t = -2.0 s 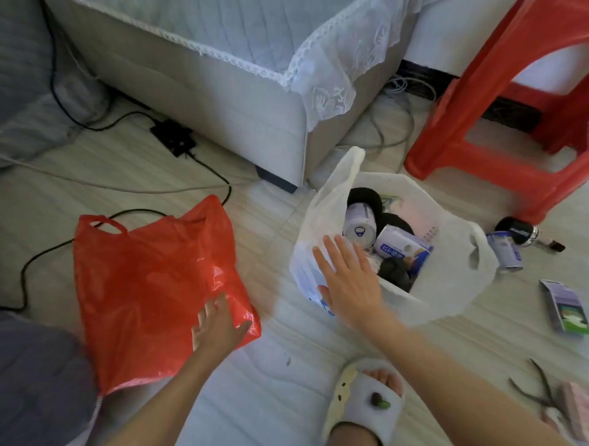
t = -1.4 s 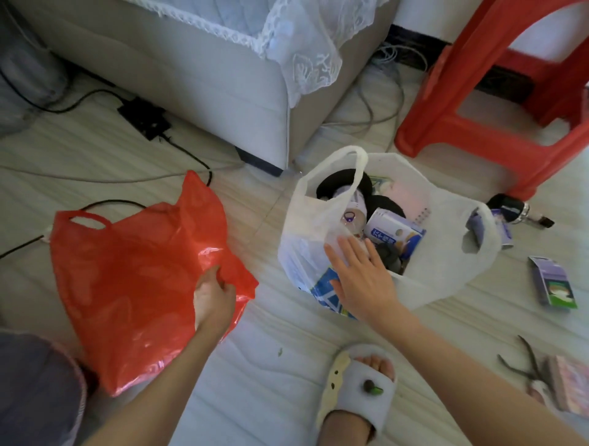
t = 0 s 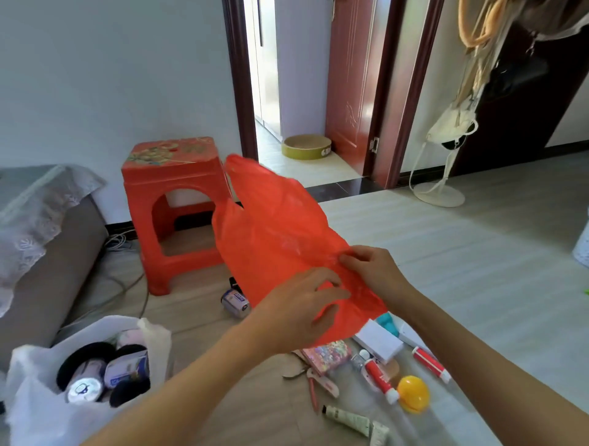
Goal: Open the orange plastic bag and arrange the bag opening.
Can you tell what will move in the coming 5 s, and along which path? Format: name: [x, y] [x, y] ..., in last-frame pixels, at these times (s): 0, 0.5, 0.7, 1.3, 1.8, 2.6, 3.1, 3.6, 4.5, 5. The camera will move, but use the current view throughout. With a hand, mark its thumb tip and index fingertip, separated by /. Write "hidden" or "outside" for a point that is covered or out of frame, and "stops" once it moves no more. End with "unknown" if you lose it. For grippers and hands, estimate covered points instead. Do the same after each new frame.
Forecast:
orange plastic bag: [285, 248] [324, 319] [303, 340] [242, 339] [274, 326] [281, 328] [307, 312] [302, 341] [267, 313] [279, 296]
left hand: [334, 303]/[348, 288] [275, 293]/[296, 267] [274, 281]/[276, 284] [272, 250]/[277, 272] [264, 244]/[273, 262] [242, 253]/[237, 246] [296, 299]/[300, 259] [266, 263]/[277, 264] [269, 276]/[267, 262] [209, 245]/[213, 265]
right hand: [339, 257]/[329, 253] [361, 272]/[351, 275] [358, 257]/[356, 256] [267, 293]/[294, 283] [296, 269]/[300, 267] [332, 241]/[328, 252] [317, 239]/[312, 250] [324, 269]/[319, 260] [318, 236]/[330, 258] [334, 249]/[335, 246]

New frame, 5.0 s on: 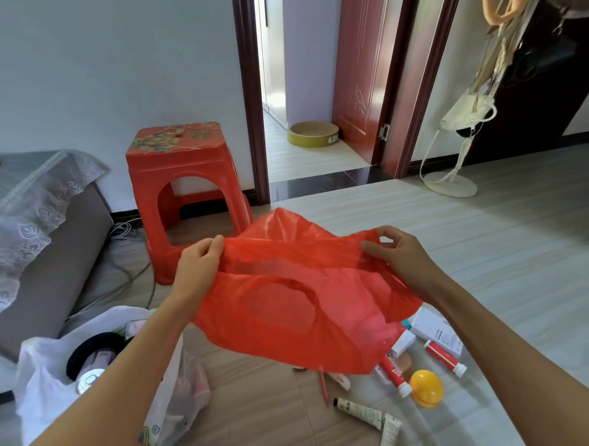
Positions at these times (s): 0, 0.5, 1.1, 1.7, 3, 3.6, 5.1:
orange plastic bag: [304, 294] [299, 332] [332, 364] [287, 361] [285, 343] [321, 348] [289, 346]
left hand: [223, 237]/[227, 258] [237, 252]/[252, 257] [317, 261]/[314, 264] [260, 253]/[269, 255] [282, 274]/[268, 242] [270, 250]/[270, 251] [277, 257]/[285, 261]
right hand: [357, 243]/[358, 240] [374, 254]/[370, 260] [329, 235]/[330, 244] [319, 271]/[323, 252] [334, 255]/[329, 256] [318, 288]/[342, 255] [349, 272]/[348, 262]

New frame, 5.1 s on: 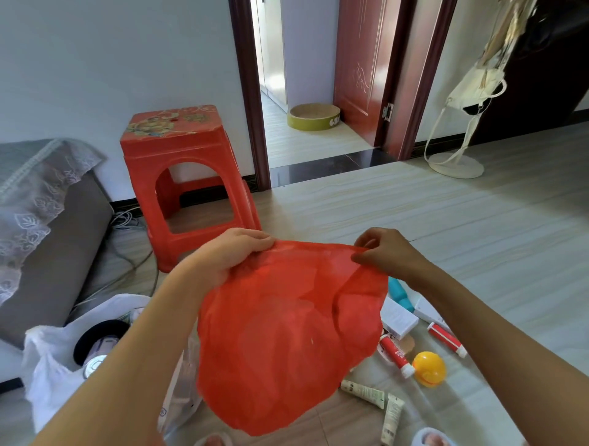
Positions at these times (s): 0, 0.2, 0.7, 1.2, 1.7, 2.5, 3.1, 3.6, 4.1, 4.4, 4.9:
orange plastic bag: [290, 331] [289, 337] [286, 345] [265, 309] [268, 331] [263, 334] [281, 345] [275, 321] [293, 331] [294, 326] [260, 345]
left hand: [276, 242]/[284, 245] [268, 235]/[268, 238] [274, 243]/[276, 257] [231, 222]/[242, 235] [216, 225]/[223, 242] [249, 230]/[264, 236] [263, 288]/[258, 256] [226, 264]/[245, 250] [250, 251]/[253, 251] [229, 248]/[231, 269] [247, 237]/[248, 242]
right hand: [351, 255]/[350, 245] [346, 258]/[341, 255] [344, 254]/[349, 247] [331, 228]/[322, 238] [346, 232]/[348, 238] [292, 276]/[307, 225] [330, 247]/[324, 245] [315, 258]/[330, 241] [312, 246]/[320, 217] [308, 260]/[334, 222] [312, 266]/[295, 253]

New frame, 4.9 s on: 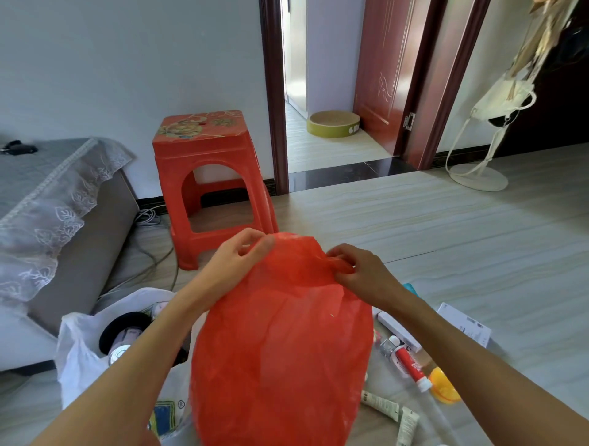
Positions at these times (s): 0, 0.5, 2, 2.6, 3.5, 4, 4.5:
orange plastic bag: [283, 345] [287, 347] [295, 311] [293, 324] [295, 343] [293, 347] [280, 355]
left hand: [277, 238]/[277, 243] [244, 257]/[246, 271] [262, 246]/[267, 253] [280, 245]/[277, 255] [244, 243]/[247, 257] [259, 280]/[263, 274] [230, 316]/[227, 321]
right hand: [336, 270]/[320, 257] [366, 266]/[358, 261] [313, 289]/[337, 238] [355, 259]/[350, 261] [331, 263]/[341, 244] [342, 278]/[344, 291] [302, 354]/[317, 359]

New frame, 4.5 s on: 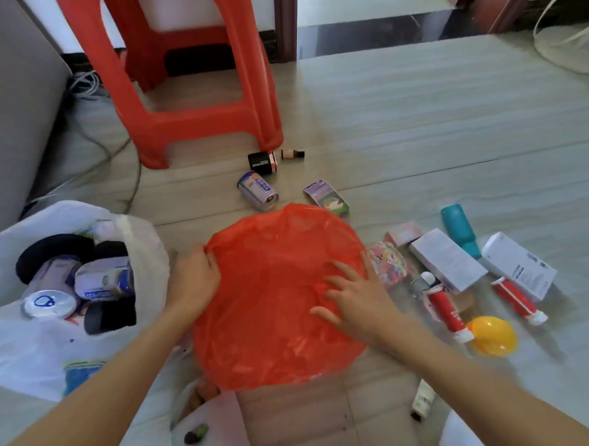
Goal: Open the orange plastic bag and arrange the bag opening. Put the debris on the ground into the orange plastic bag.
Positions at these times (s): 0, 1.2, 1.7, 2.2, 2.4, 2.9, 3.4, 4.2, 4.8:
orange plastic bag: [281, 296] [272, 253] [270, 244] stops
pink and white nail clipper: hidden [369, 305] [369, 305] [373, 308] [365, 320] [299, 296] [264, 250] [253, 243] [253, 243]
pale green cream tube: [402, 353] [402, 353] [402, 353] [377, 347] [382, 342] [359, 319] [293, 250] stops
pale green cream tube: [423, 400] [423, 400] [423, 400] [423, 400] [423, 400] [423, 400] [423, 400] [426, 394] [402, 369]
metal cuticle nippers: hidden hidden [351, 281] [351, 281] [351, 281] [351, 281] [351, 281] [351, 281] [349, 307]
left hand: [207, 251]/[204, 255] [232, 216]/[242, 182] [320, 358]/[336, 340] [353, 304]/[361, 297] [351, 324]/[345, 321] [313, 309]/[304, 300] [269, 263]/[269, 254] [343, 314]/[355, 286] [345, 328]/[339, 325]
right hand: [313, 311]/[332, 311] [358, 288]/[348, 253] [411, 323]/[408, 304] [417, 399]/[410, 369] [408, 390]/[411, 364] [369, 331]/[366, 315] [290, 251]/[297, 247] [461, 395]/[448, 382] [422, 359]/[423, 348]

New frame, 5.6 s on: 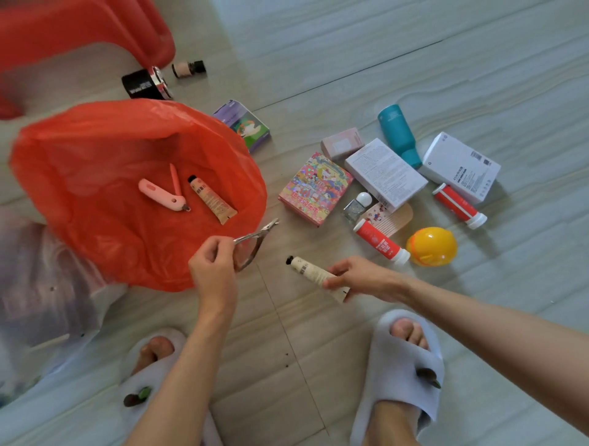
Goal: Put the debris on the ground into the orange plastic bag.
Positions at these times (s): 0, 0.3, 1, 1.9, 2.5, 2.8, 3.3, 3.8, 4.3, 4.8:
pale green cream tube: [316, 276] [256, 219] [225, 203] [225, 203] hidden hidden hidden hidden hidden hidden
metal cuticle nippers: [255, 240] [165, 201] [194, 198] [194, 198] hidden hidden hidden hidden hidden hidden
colorful pink cartoon box: [316, 188] [316, 188] [316, 188] [324, 193] [164, 213] [153, 196] [161, 208] stops
red tube with white cap: [380, 241] [380, 241] [380, 241] [379, 220] [223, 209] [213, 185] stops
small yellow toy helmet: [432, 246] [432, 246] [432, 246] [432, 246] [432, 246] [432, 246] [432, 246] [423, 242] [379, 268] [279, 231]
slim white tube with clear cap: hidden hidden hidden hidden [302, 206] [302, 206] [302, 206] [302, 206] [261, 202] [209, 196]
left hand: [232, 242]/[240, 251] [164, 215]/[176, 213] [278, 245]/[285, 225] [325, 232]/[309, 185] [183, 234]/[133, 220] [168, 206]/[120, 202] [199, 241]/[214, 222] [270, 247]/[299, 209] [272, 254]/[285, 243] [208, 203]/[198, 191]
right hand: [321, 284]/[319, 285] [250, 227]/[248, 229] [341, 226]/[347, 204] [373, 223]/[383, 220] [205, 198]/[223, 215] [191, 184]/[209, 184] [264, 246]/[265, 217] [404, 256]/[418, 214] [371, 281]/[370, 248] [267, 249]/[274, 207]

